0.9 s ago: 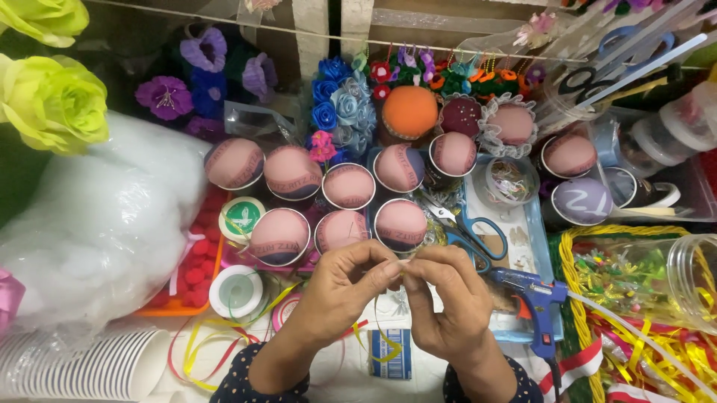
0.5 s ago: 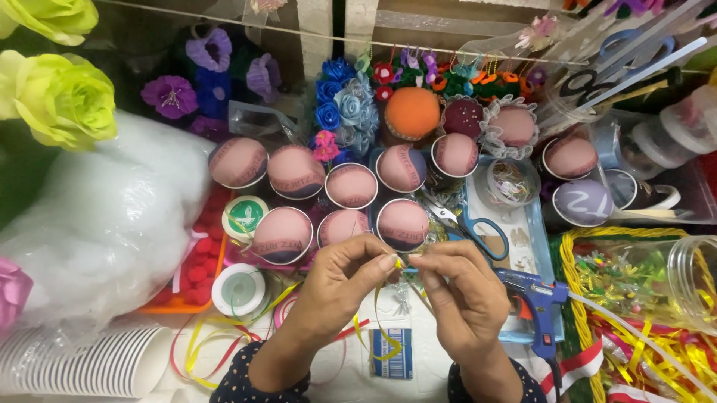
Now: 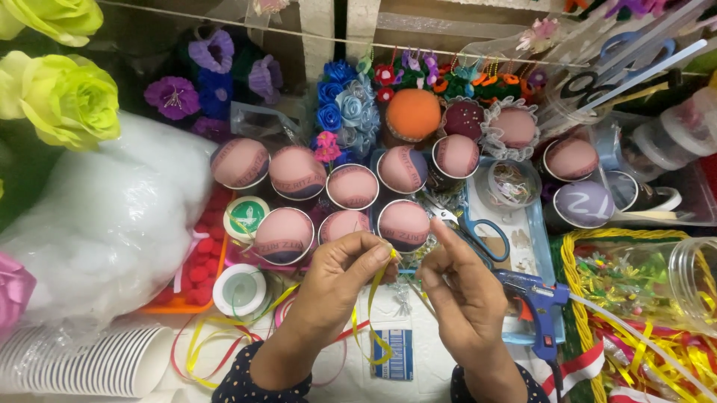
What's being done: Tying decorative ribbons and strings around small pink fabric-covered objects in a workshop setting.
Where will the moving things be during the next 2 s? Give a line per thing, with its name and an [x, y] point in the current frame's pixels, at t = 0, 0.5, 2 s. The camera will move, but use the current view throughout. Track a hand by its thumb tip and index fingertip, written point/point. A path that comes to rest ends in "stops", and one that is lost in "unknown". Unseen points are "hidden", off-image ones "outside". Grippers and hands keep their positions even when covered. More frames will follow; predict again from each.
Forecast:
right hand: [427, 271]/[433, 226] [418, 266]/[410, 260] [413, 271]/[406, 270]

